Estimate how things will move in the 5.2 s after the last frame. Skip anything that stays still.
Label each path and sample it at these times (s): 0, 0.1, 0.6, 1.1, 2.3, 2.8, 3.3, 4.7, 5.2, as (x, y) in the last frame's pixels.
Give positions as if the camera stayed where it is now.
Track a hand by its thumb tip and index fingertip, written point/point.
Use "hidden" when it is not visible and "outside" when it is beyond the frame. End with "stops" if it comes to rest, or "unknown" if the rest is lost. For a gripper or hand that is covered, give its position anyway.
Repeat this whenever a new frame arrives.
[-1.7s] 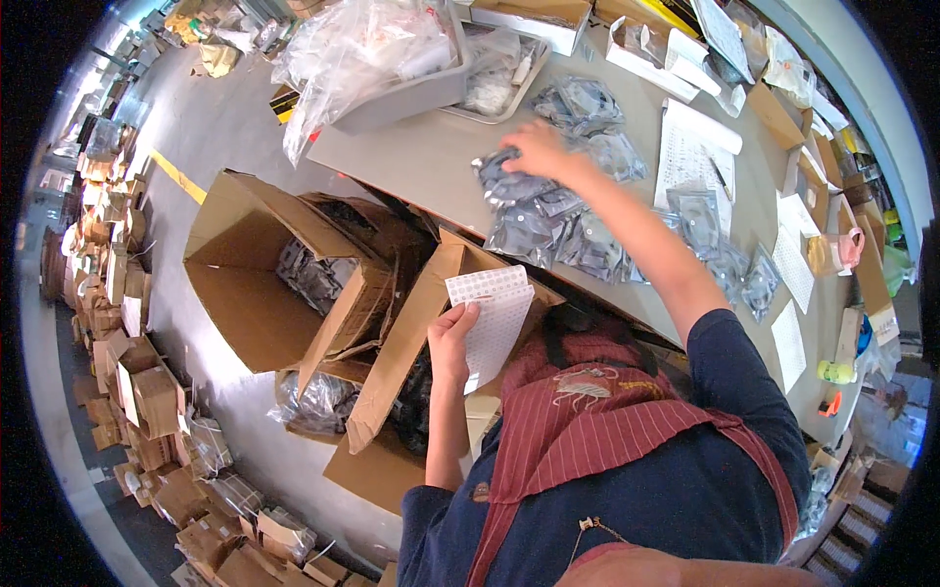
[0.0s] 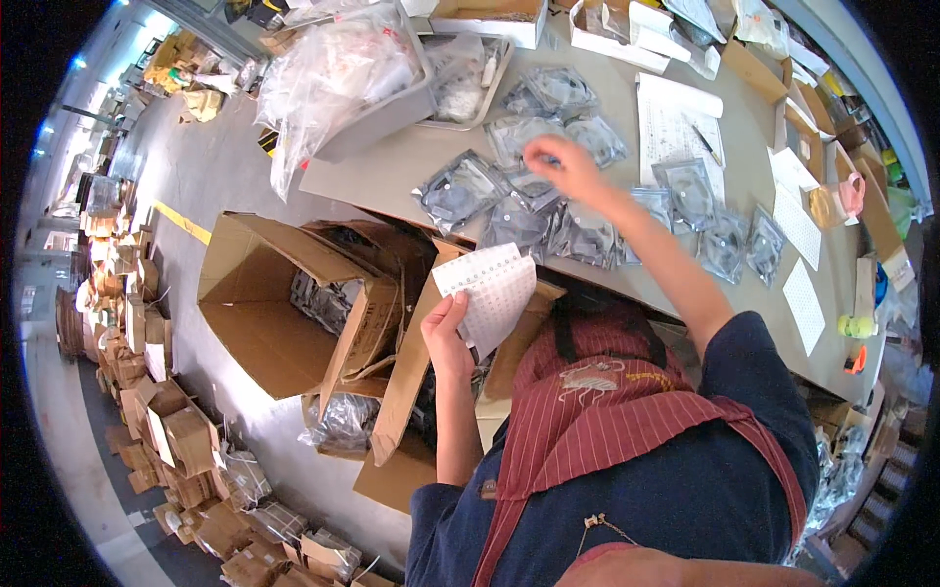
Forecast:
white sticker sheets: (489, 293) (491, 294) (485, 307) (487, 295) (531, 269) (535, 270) (542, 285) (550, 274) (570, 297)
silver anti-static bag with part: (521, 139) (521, 139) (530, 111) stops
silver anti-static bag with part: (532, 183) (532, 183) (532, 183) (526, 175) (597, 186) stops
left hand: (461, 295)/(470, 286) (461, 298)/(468, 291) (451, 307)/(458, 302) (465, 295)/(473, 289) (507, 279)/(515, 272) (532, 294)/(536, 286) (535, 284)/(543, 275) (535, 282)/(545, 274) (549, 289)/(559, 282)
right hand: (532, 171)/(532, 164) (538, 144)/(534, 134) (532, 173)/(535, 170) (512, 187)/(513, 156) (594, 191)/(601, 188) (549, 261)/(539, 239) (559, 269)/(551, 249) (589, 269)/(578, 243) (579, 279)/(566, 253)

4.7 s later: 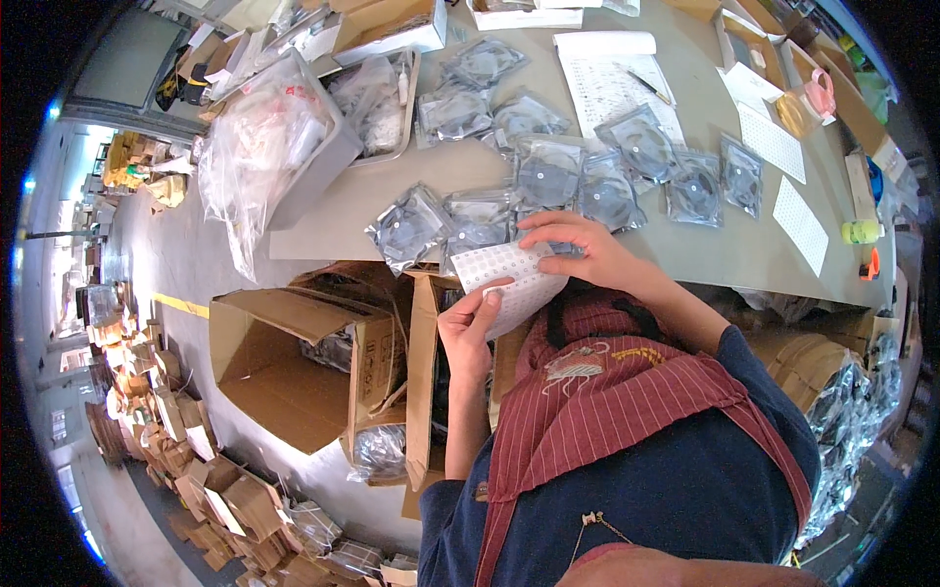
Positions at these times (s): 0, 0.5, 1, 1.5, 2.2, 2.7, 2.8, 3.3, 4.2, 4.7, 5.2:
white sticker sheets: (510, 282) (535, 299) (543, 301) (542, 289) (543, 250) (533, 235) (535, 232) (526, 234) (515, 245) (519, 244) (524, 242)
silver anti-static bag with part: (454, 114) (454, 114) (454, 114) (454, 114) (454, 114) (454, 114) (450, 113) (449, 154) stops
left hand: (495, 295)/(505, 282) (510, 298)/(520, 288) (523, 295)/(527, 283) (533, 285)/(536, 273) (516, 252)/(526, 249) (509, 242)/(519, 237) (510, 240)/(519, 236) (505, 246)/(514, 242) (493, 236)/(502, 229) stops
right hand: (548, 265)/(529, 243) (541, 278)/(519, 256) (529, 273)/(520, 260) (539, 264)/(532, 251) (519, 130)/(519, 131) (497, 106)/(500, 98) (475, 103)/(476, 95) (470, 127)/(462, 120) (503, 212)/(494, 204) (507, 205)/(498, 198) (506, 201)/(501, 195)

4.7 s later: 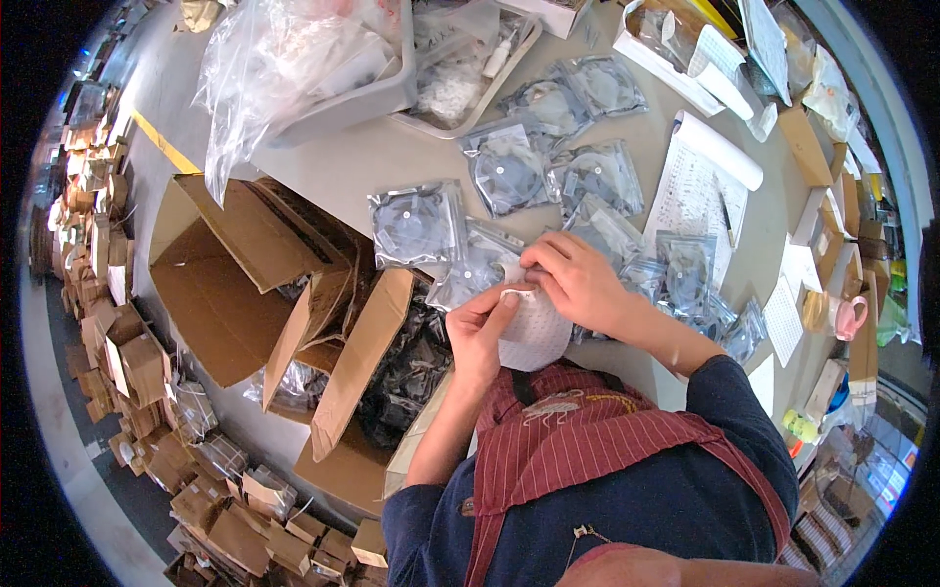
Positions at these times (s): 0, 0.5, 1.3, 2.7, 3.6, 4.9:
white sticker sheets: (532, 323) (535, 319) (529, 306) (538, 310) (531, 311) (568, 367)
silver anti-static bag with part: (604, 87) (604, 87) (599, 85) (614, 120) (630, 102) (630, 102)
left hand: (513, 298)/(524, 287) (507, 287)/(516, 279) (495, 293)/(504, 284) (505, 298)/(516, 290) (497, 300)/(507, 291) (545, 363)/(554, 346)
right hand: (540, 272)/(536, 264) (542, 268)/(541, 261) (611, 85)/(612, 92) (616, 124)/(594, 96) (565, 111)/(562, 71) (587, 378)/(592, 361)

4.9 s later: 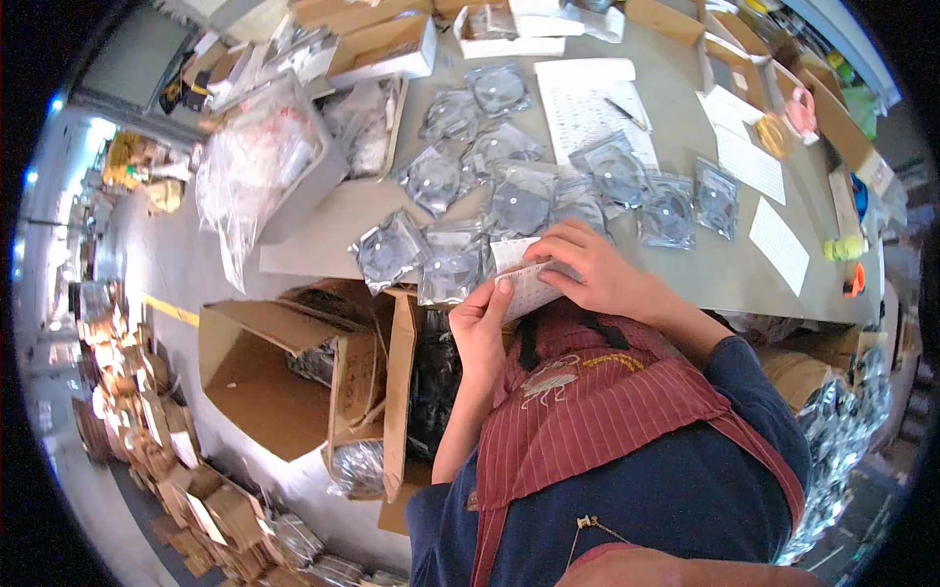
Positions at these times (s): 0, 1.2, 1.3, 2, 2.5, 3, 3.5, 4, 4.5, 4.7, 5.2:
white sticker sheets: (526, 279) (698, 257) (699, 256) (684, 264) (676, 259) (663, 257) (655, 261) (647, 262) (631, 269) (625, 269) (604, 265)
left hand: (505, 285)/(511, 272) (691, 271)/(695, 267) (691, 267)/(695, 264) (675, 265)/(678, 264) (673, 258)/(672, 249) (663, 260)/(660, 247) (654, 257)/(649, 247) (648, 265)/(647, 258) (627, 274)/(627, 266) (622, 272)/(623, 266) (611, 278)/(611, 267)
right hand: (547, 279)/(535, 259) (712, 259)/(716, 251) (714, 259)/(719, 252) (706, 252)/(707, 249) (697, 254)/(703, 248) (708, 220)/(709, 219) (716, 230)/(714, 219) (673, 259)/(679, 253) (679, 234)/(678, 228) (670, 252)/(671, 243) (631, 268)/(636, 262)

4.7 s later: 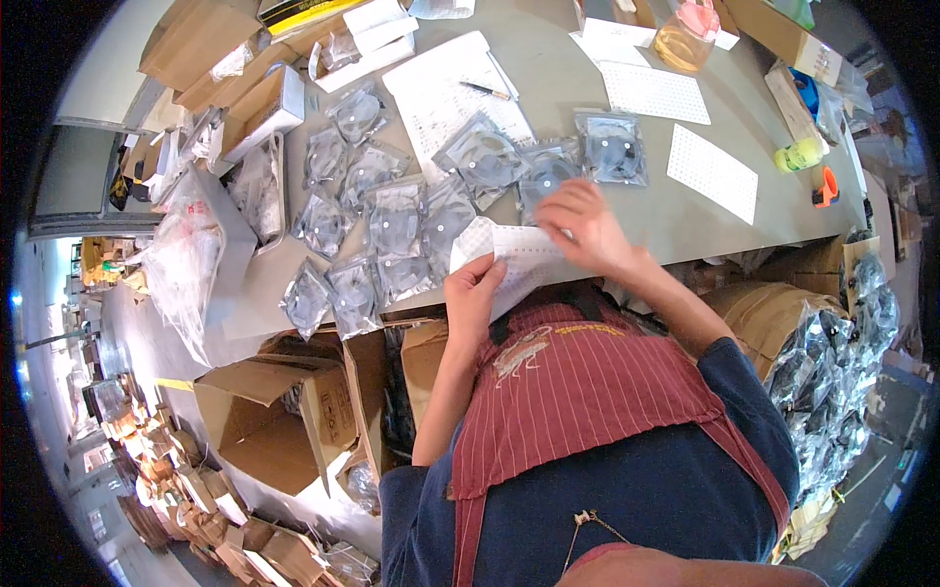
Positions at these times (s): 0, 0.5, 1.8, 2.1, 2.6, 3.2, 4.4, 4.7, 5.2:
white sticker sheets: (508, 258) (475, 265) (455, 279) (453, 290) (444, 321) (450, 302) (435, 301) (433, 309) (405, 325)
left hand: (503, 264)/(508, 256) (489, 275)/(490, 262) (443, 289)/(447, 276) (433, 300)/(436, 288) (441, 317)/(445, 303) (451, 312)/(452, 301) (425, 314)/(431, 302) (418, 321)/(425, 310) (406, 329)/(411, 315)
right hand: (554, 226)/(551, 216) (503, 260)/(505, 254) (497, 161)/(496, 158) (500, 178)/(494, 171) (447, 299)/(441, 285) (448, 277)/(449, 270) (414, 246)/(413, 240) (425, 220)/(418, 217) (417, 314)/(406, 303)

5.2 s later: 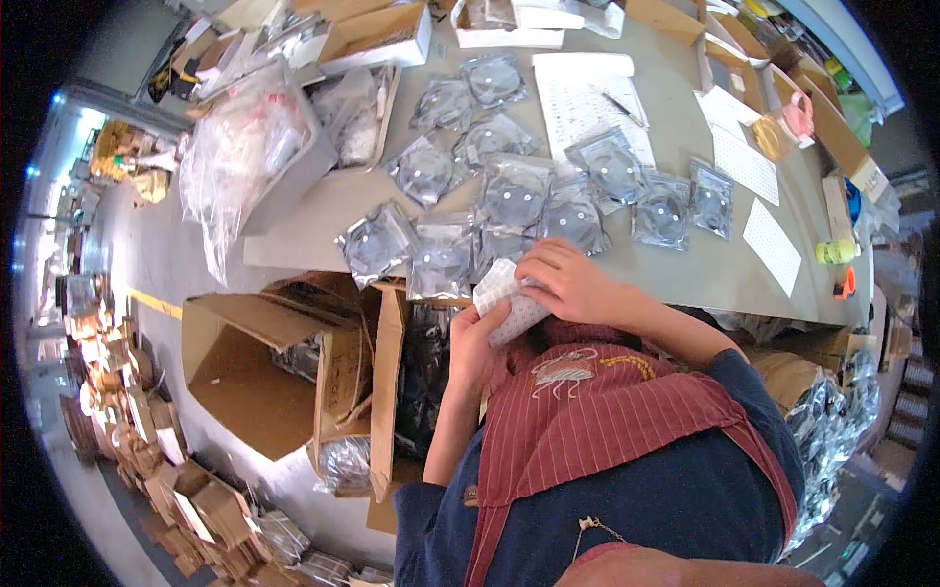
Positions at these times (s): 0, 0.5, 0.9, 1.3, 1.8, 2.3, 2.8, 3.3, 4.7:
white sticker sheets: (508, 301) (515, 302) (512, 306) (513, 305) (525, 324) (519, 328) (488, 329) (486, 338) (441, 341)
left hand: (504, 306)/(508, 294) (510, 305)/(513, 295) (505, 308)/(510, 301) (509, 312)/(512, 303) (506, 333)/(510, 323) (496, 332)/(500, 323) (476, 324)/(484, 313) (478, 334)/(483, 318) (438, 340)/(441, 324)
right hand: (531, 293)/(526, 277) (535, 297)/(532, 284) (528, 304)/(528, 296) (532, 301)/(534, 291) (522, 247)/(527, 244) (523, 229)/(523, 220) (507, 311)/(500, 296) (493, 314)/(489, 302) (444, 311)/(439, 303)

